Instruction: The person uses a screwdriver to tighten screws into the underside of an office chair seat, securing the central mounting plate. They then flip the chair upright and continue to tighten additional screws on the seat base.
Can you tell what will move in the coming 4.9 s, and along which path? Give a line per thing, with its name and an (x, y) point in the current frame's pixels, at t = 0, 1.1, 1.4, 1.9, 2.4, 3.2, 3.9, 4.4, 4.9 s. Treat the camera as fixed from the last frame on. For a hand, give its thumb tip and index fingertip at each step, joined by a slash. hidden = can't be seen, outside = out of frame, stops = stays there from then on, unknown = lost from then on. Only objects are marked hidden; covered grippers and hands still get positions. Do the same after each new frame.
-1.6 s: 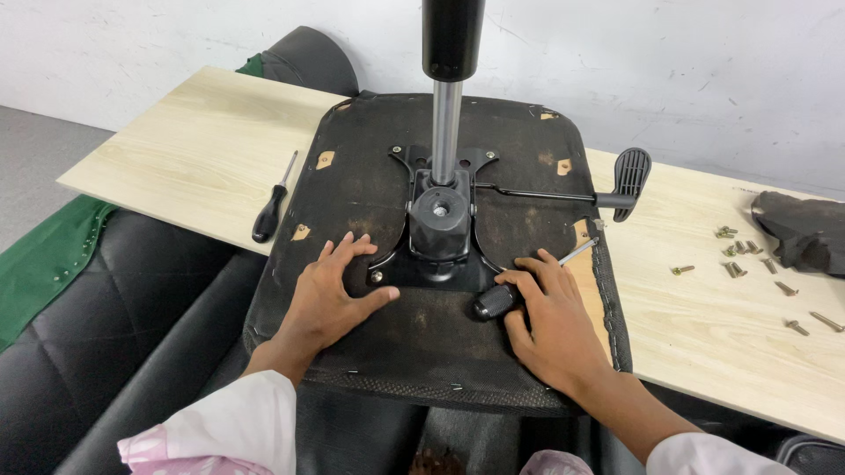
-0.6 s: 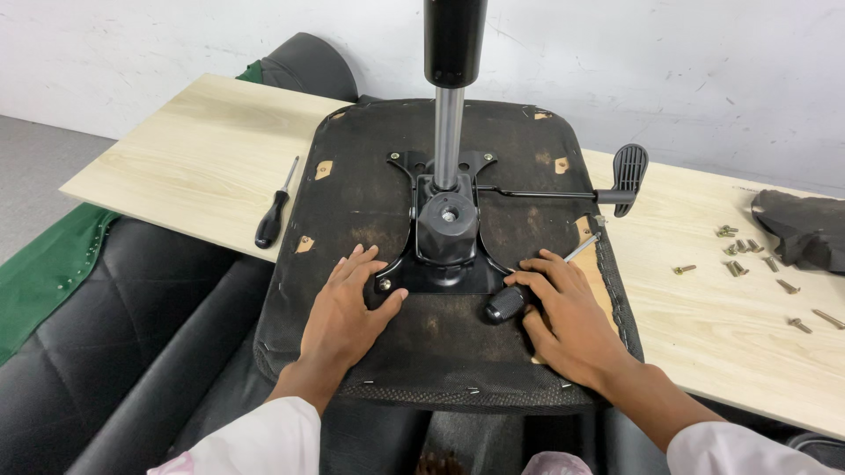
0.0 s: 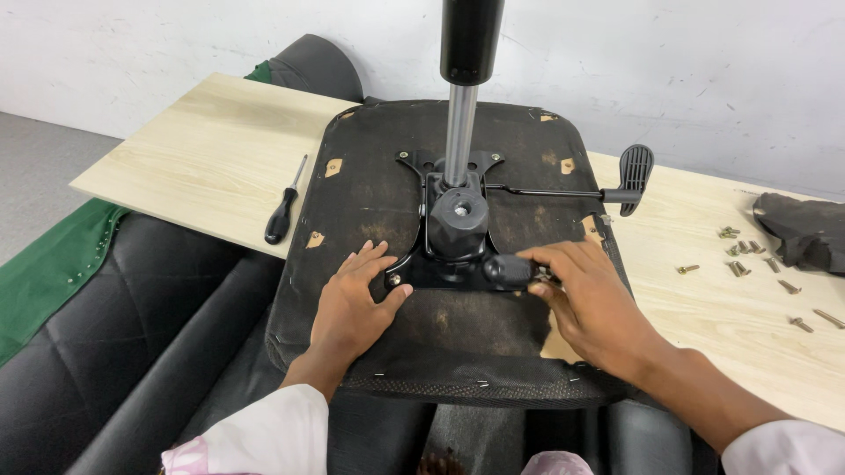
large black-handled screwdriver: (528, 273) (394, 206) (390, 212) (377, 208) (390, 204) (370, 208) (376, 206) (394, 201) (382, 208)
right hand: (533, 289)/(519, 256) (406, 221)/(396, 125) (399, 222)/(381, 133) (397, 220)/(365, 132) (385, 195)/(372, 136) (349, 206)/(329, 153) (360, 205)/(351, 150) (372, 190)/(382, 136) (368, 200)/(356, 150)

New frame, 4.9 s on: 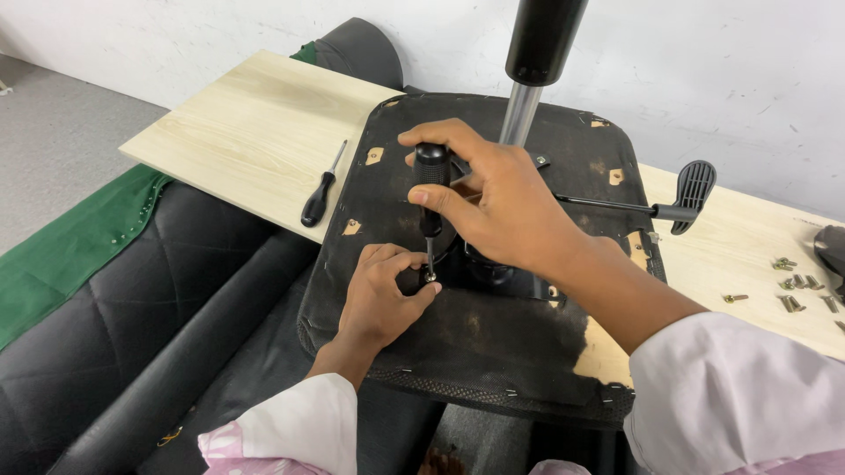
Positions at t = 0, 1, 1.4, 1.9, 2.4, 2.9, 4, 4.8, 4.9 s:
large black-handled screwdriver: (430, 206) (419, 205) (415, 209) (428, 205) (433, 207) (447, 205) (544, 311) (598, 261) (588, 257)
left hand: (435, 289)/(426, 262) (433, 289)/(426, 261) (433, 289)/(426, 262) (434, 290)/(426, 263) (432, 288)/(427, 261) (429, 278)/(428, 267) (477, 279)/(480, 261) (524, 280)/(501, 269) (520, 281)/(479, 266)
right hand: (418, 197)/(411, 143) (389, 201)/(391, 146) (398, 201)/(375, 148) (405, 200)/(405, 140) (413, 198)/(418, 146) (436, 196)/(438, 146) (554, 338)/(568, 327) (583, 290)/(574, 278) (580, 286)/(575, 271)

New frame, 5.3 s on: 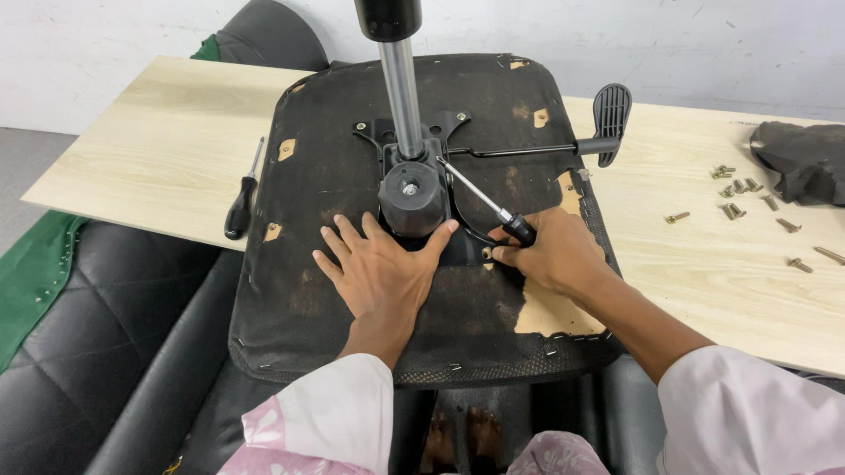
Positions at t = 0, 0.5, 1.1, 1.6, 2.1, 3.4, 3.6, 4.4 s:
large black-handled screwdriver: (506, 218) (512, 211) (508, 212) (501, 204) (493, 195) (502, 223) (487, 227) (490, 229)
left hand: (453, 230)/(361, 219) (453, 223)/(374, 206) (447, 229)/(378, 213) (366, 272)/(264, 249) (362, 255)/(244, 258) (355, 250)/(244, 247) (357, 248)/(241, 246) (356, 247)/(248, 253)
right hand: (499, 255)/(500, 244) (501, 253)/(501, 246) (499, 252)/(508, 256) (502, 245)/(506, 242) (491, 242)/(489, 238) (496, 239)/(475, 224) (494, 245)/(466, 225) (493, 245)/(477, 224)

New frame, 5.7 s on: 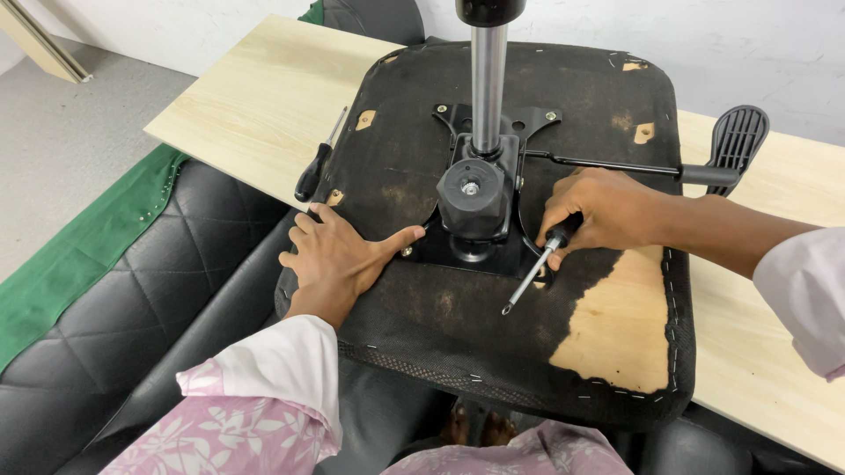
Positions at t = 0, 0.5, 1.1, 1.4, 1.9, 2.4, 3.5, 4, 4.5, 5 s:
large black-handled screwdriver: (549, 248) (552, 248) (553, 247) (549, 255) (551, 262) (617, 244) (735, 264) (732, 265) (723, 257) (611, 232)
short metal screw: outside outside outside outside outside outside outside outside outside (673, 234)
left hand: (422, 233)/(306, 206) (421, 237)/(308, 208) (419, 236)/(304, 208) (418, 237)/(308, 208) (471, 288)/(455, 265) (619, 266)/(620, 259) (767, 285)/(723, 293) (760, 278)/(727, 301) (739, 260)/(723, 283) (623, 262)/(619, 242)
right hand: (554, 267)/(537, 250) (553, 272)/(547, 249) (550, 277)/(544, 242) (544, 287)/(546, 259) (578, 279)/(566, 252) (635, 263)/(614, 253) (778, 324)/(797, 306) outside outside (697, 230)/(679, 248)

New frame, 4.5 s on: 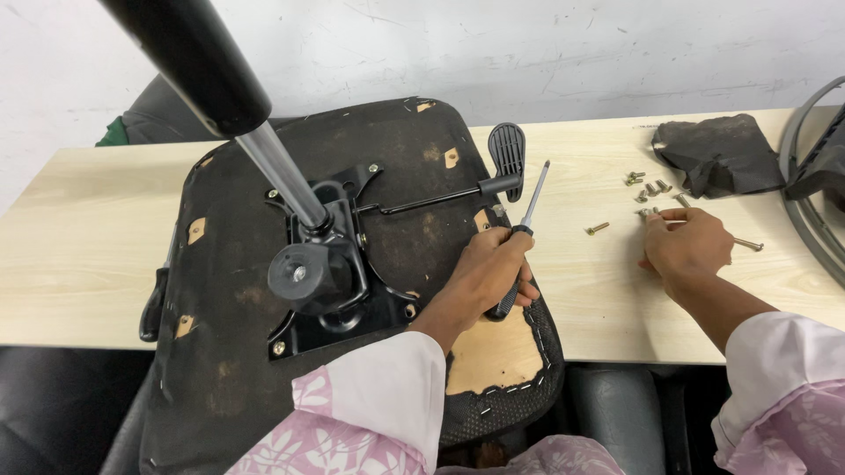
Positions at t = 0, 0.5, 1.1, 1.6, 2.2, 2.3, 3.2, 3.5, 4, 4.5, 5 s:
large black-handled screwdriver: (520, 237) (419, 255) (364, 294) (370, 290) (393, 281) (397, 278) (448, 278) (456, 253) (424, 217) (411, 232) (377, 249)
short metal screw: (654, 214) (476, 234) (411, 300) (414, 308) hidden hidden hidden (403, 317) stops
left hand: (528, 237)/(532, 257) (434, 278)/(433, 259) (380, 311)/(383, 290) (386, 306)/(389, 283) (403, 288)/(411, 286) (409, 283)/(419, 291) (400, 285)/(412, 274) (405, 318)/(390, 288) (410, 322)/(402, 309) (399, 317)/(398, 311) (403, 320)/(400, 312)
right hand: (648, 218)/(660, 222) (487, 226)/(485, 244) (405, 291)/(422, 308) (407, 302)/(424, 316) (420, 263)/(384, 239) (431, 275)/(377, 256) (440, 293)/(407, 263) (411, 260)/(410, 235) (401, 252)/(399, 191) (395, 269)/(387, 217) (376, 291)/(369, 178)

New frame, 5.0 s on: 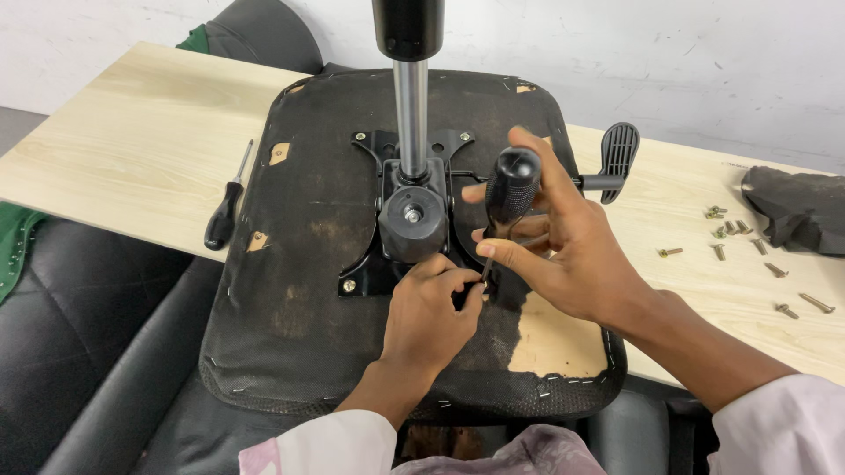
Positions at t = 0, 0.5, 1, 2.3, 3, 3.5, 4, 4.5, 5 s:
right hand: (491, 250)/(521, 136) (493, 231)/(524, 129) (520, 188)/(530, 143) (507, 206)/(496, 156) (530, 189)/(523, 164) (520, 190)/(513, 147) (544, 192)/(527, 155) (535, 200)/(518, 159) (526, 204)/(512, 171)

